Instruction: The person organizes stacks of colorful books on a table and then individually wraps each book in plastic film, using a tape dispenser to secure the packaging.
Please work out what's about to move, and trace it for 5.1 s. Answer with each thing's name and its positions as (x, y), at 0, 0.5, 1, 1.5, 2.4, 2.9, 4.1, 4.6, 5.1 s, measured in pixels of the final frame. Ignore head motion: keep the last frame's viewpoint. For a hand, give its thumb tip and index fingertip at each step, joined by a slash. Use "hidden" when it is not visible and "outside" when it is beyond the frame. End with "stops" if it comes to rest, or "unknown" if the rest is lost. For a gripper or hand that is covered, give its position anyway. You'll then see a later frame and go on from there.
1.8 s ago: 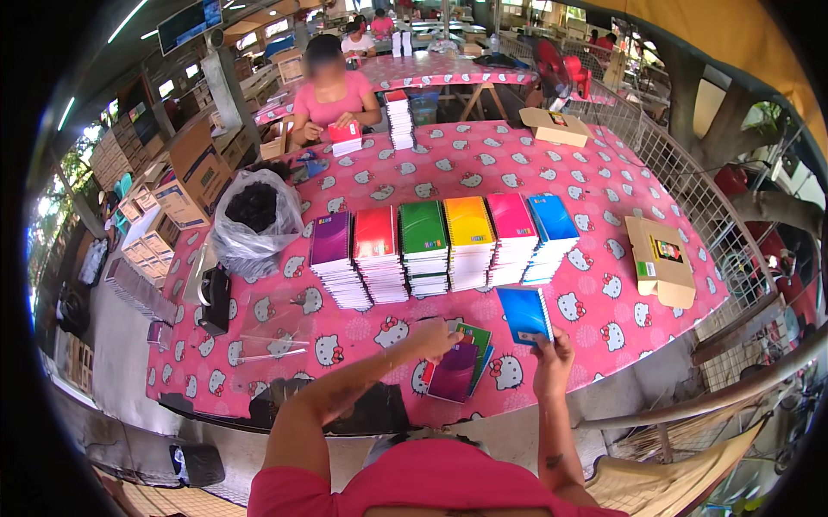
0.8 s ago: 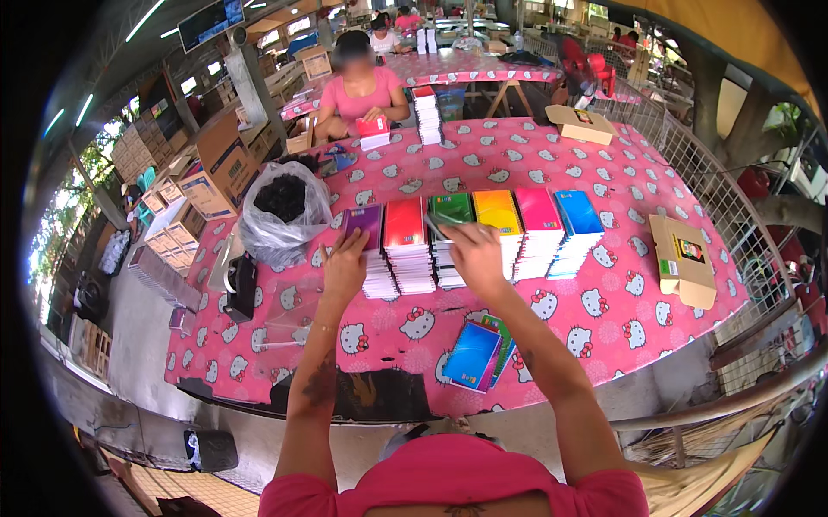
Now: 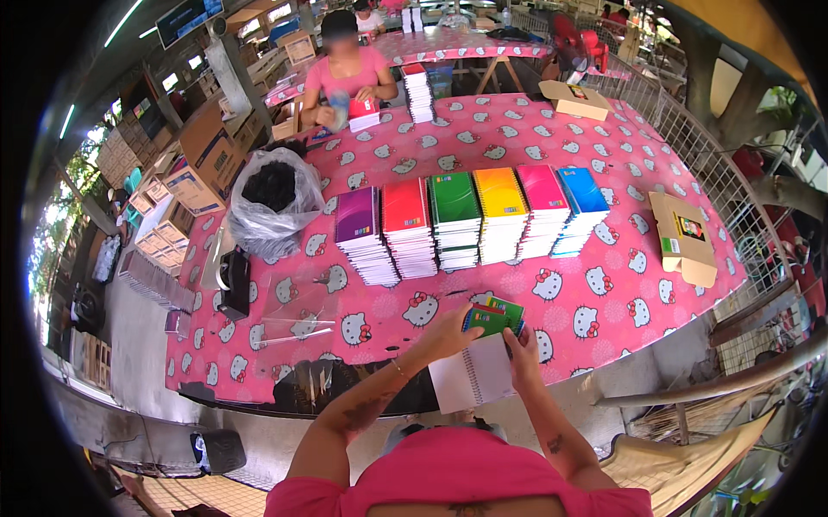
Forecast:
bundle of spiral notebooks: (494, 326) (487, 333) (484, 337) (420, 366) (361, 353) (367, 349) (227, 322) (302, 325) (295, 326)
purple spiral notebook: (471, 372) (448, 374) (472, 343) (431, 370) hidden hidden hidden hidden hidden
left hand: (484, 329)/(470, 306) (443, 357)/(442, 333) (487, 351)/(478, 314) (410, 389)/(417, 365) (378, 375)/(363, 336) (385, 378)/(370, 328) (217, 309)/(231, 311) (300, 310)/(294, 325) (280, 315)/(289, 328)
right hand: (506, 332)/(515, 322) (492, 347)/(521, 327) (502, 333)/(512, 329) (440, 352)/(437, 354) (360, 373)/(379, 336) (374, 362)/(384, 329) (317, 386)/(312, 377) (343, 342)/(338, 314) (323, 324)/(328, 321)

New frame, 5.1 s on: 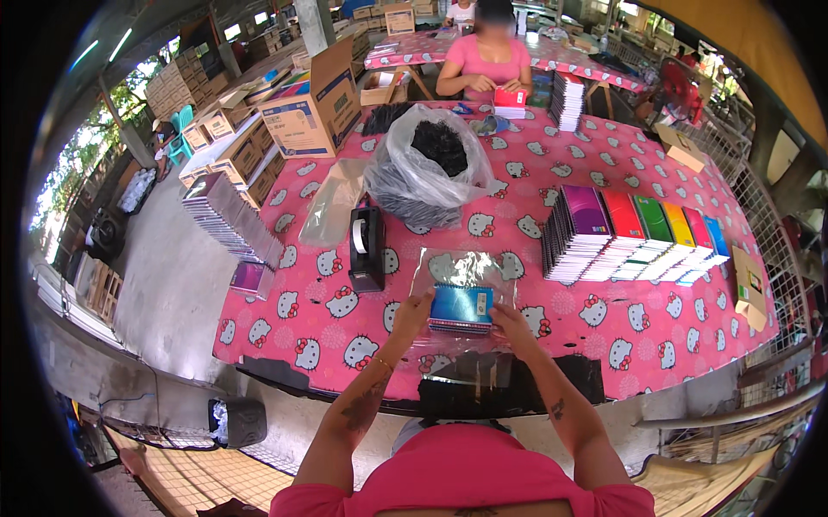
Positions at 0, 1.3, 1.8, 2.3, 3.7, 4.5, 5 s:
left hand: (430, 292)/(427, 307) (471, 266)/(472, 259) (468, 262)/(473, 247) (468, 312)/(472, 305) (362, 285)/(364, 285) (461, 319)/(442, 318) (445, 315)/(441, 300)
right hand: (492, 311)/(488, 307) (441, 345)/(444, 319) (442, 343)/(443, 316) (445, 344)/(449, 316) (477, 331)/(477, 313) (472, 338)/(473, 312) (483, 242)/(473, 267)

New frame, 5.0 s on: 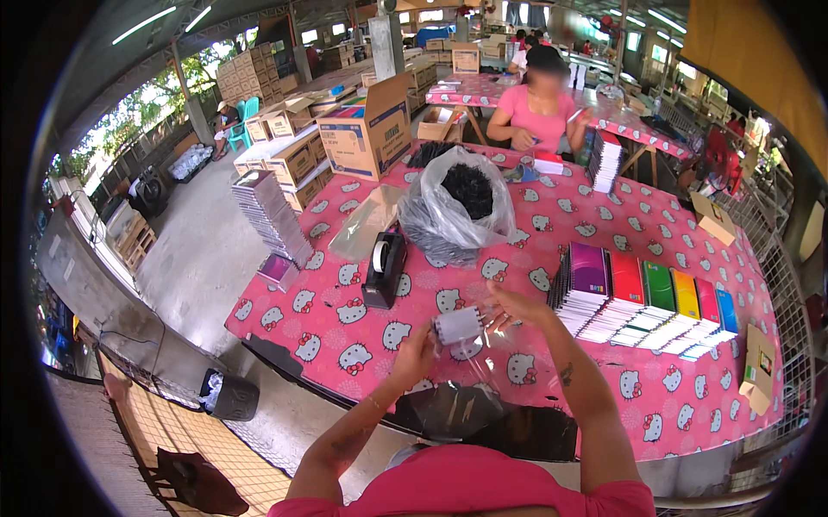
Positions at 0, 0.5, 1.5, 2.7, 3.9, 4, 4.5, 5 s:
clear plastic wrapping sheet: (466, 331) (450, 325) (450, 327) (456, 334) (458, 330) (459, 330) (450, 330) (464, 328)
left hand: (437, 342)/(437, 328) (377, 288)/(375, 288) (430, 320)/(437, 312) (447, 335)/(451, 320) (360, 295)/(356, 297) (396, 297)/(394, 294) (443, 317)/(448, 319) (468, 331)/(452, 299)
right hand: (487, 283)/(476, 306) (455, 334)/(457, 313) (459, 327)/(469, 301) (465, 338)/(461, 322) (465, 324)/(472, 303) (465, 324)/(474, 303) (456, 322)/(466, 300) (450, 389)/(460, 370)

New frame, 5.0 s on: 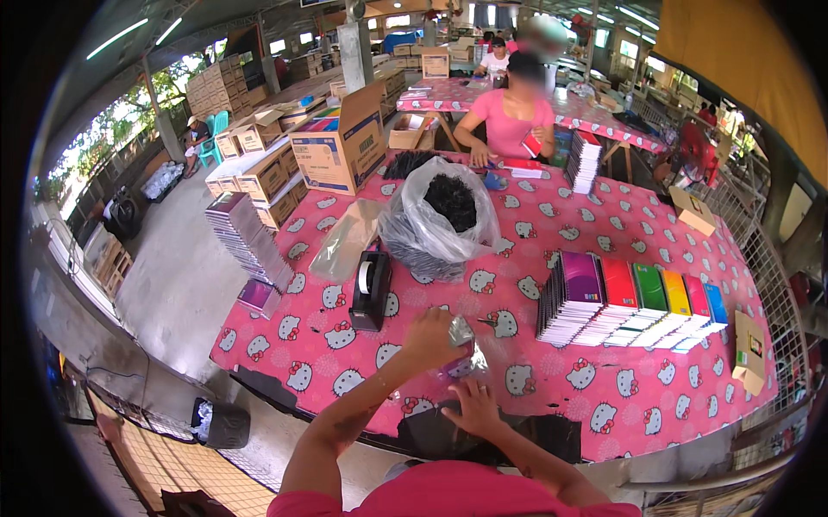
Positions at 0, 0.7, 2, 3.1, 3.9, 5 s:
bundle of spiral notebooks: (459, 346) (463, 368) stops
clear plastic wrapping sheet: (462, 344) (462, 363) (463, 363) (465, 356) (454, 362) (458, 363)
left hand: (466, 347)/(448, 316) (418, 330)/(417, 319) (439, 355)/(445, 348) (447, 380)/(456, 362) (365, 307)/(357, 303) (431, 349)/(440, 337)
right hand: (451, 405)/(459, 385) (485, 347)/(484, 331) (482, 373)/(491, 342) (468, 379)/(462, 354) (464, 358)/(469, 341) (484, 360)/(484, 346)

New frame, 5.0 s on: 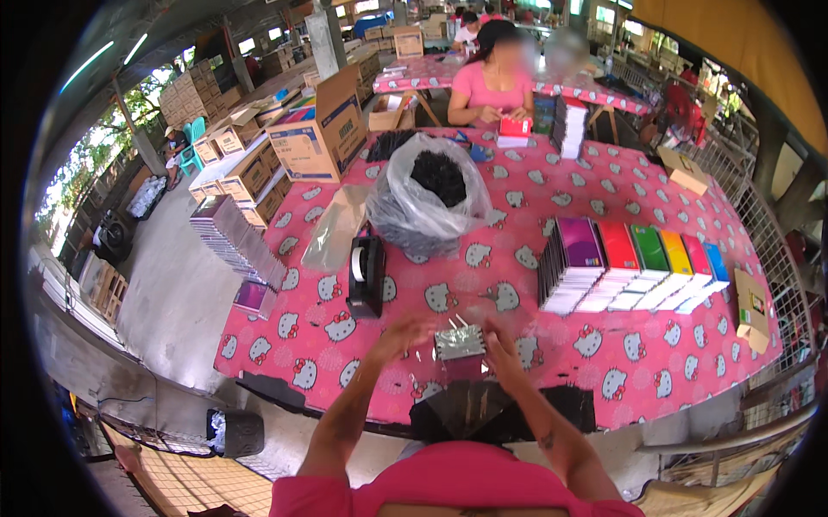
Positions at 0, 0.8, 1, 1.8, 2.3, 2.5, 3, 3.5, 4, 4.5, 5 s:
bundle of spiral notebooks: (459, 346) (244, 295) stops
bundle of spiral notebooks: hidden hidden hidden hidden hidden (656, 360) (674, 360) stops
clear plastic wrapping sheet: (459, 344) (243, 295) (250, 289) hidden hidden hidden hidden hidden hidden hidden hidden
blue spiral notebook: hidden hidden hidden (726, 263) (666, 361) (687, 363) (687, 363) hidden hidden hidden hidden
pink spiral notebook: hidden hidden hidden (712, 257) (680, 318) (640, 360) (641, 351) hidden hidden hidden hidden
yellow spiral notebook: hidden hidden hidden (683, 254) (683, 254) (683, 254) (662, 355) (670, 365) hidden hidden hidden
red spiral notebook: hidden hidden hidden (625, 247) (625, 247) (625, 247) (667, 274) (657, 358) hidden hidden hidden
green spiral notebook: hidden hidden hidden (656, 250) (656, 250) (656, 250) (656, 250) (672, 250) (667, 367) (680, 363) (680, 363)
pink spiral notebook: hidden hidden hidden hidden (707, 259) (707, 259) (707, 259) (704, 258) (656, 364) hidden hidden
yellow spiral notebook: hidden hidden hidden hidden hidden hidden (692, 256) (692, 256) (692, 256) (674, 335) (705, 342)
red spiral notebook: hidden hidden hidden hidden hidden hidden (631, 249) (631, 249) (631, 249) (643, 255) (647, 364)
left hand: (430, 333)/(437, 319) (234, 296)/(241, 308) (241, 289)/(250, 300) (684, 314)/(694, 286) (657, 349)/(675, 338) (624, 386)/(638, 369) (646, 301)/(661, 282) (655, 279)/(658, 258) (664, 343)/(645, 343) (627, 275)/(639, 251) (662, 329)/(652, 315)
right hand: (485, 338)/(484, 324) (468, 370)/(486, 333) (473, 373)/(493, 336) (713, 300)/(720, 274) (648, 381)/(648, 377) (669, 345)/(677, 328) (663, 353)/(664, 346) (696, 285)/(699, 263) (668, 343)/(669, 330) (648, 367)/(650, 355) (696, 316)/(701, 303)

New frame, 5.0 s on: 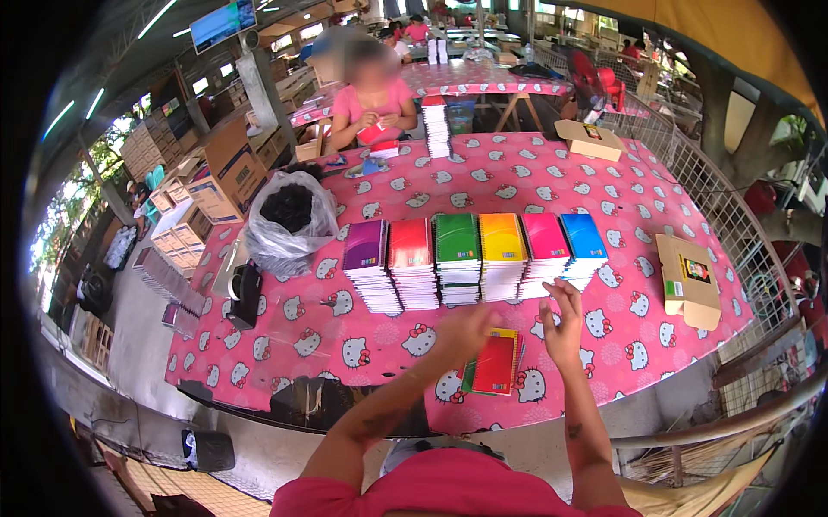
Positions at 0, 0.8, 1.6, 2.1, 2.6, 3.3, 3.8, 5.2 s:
bundle of spiral notebooks: (492, 362) (492, 362) (494, 360) (447, 370) (285, 367) (287, 371) (286, 358) (309, 348)
purple spiral notebook: (364, 244) (341, 248) (494, 357) (443, 371) hidden hidden hidden hidden
yellow spiral notebook: (501, 237) (504, 236) (505, 346) (441, 340) hidden hidden hidden hidden
left hand: (497, 323)/(487, 308) (328, 276)/(326, 261) (492, 397)/(499, 377) (400, 395)/(403, 360) (283, 385)/(273, 358) (294, 395)/(272, 349) (282, 370)/(259, 343) (273, 373)/(273, 359)
right hand: (545, 304)/(546, 287) (506, 277)/(505, 241) (544, 344)/(554, 330) (451, 362)/(448, 357) (284, 389)/(299, 344) (287, 391)/(295, 356) (292, 380)/(308, 341) (339, 376)/(338, 350)

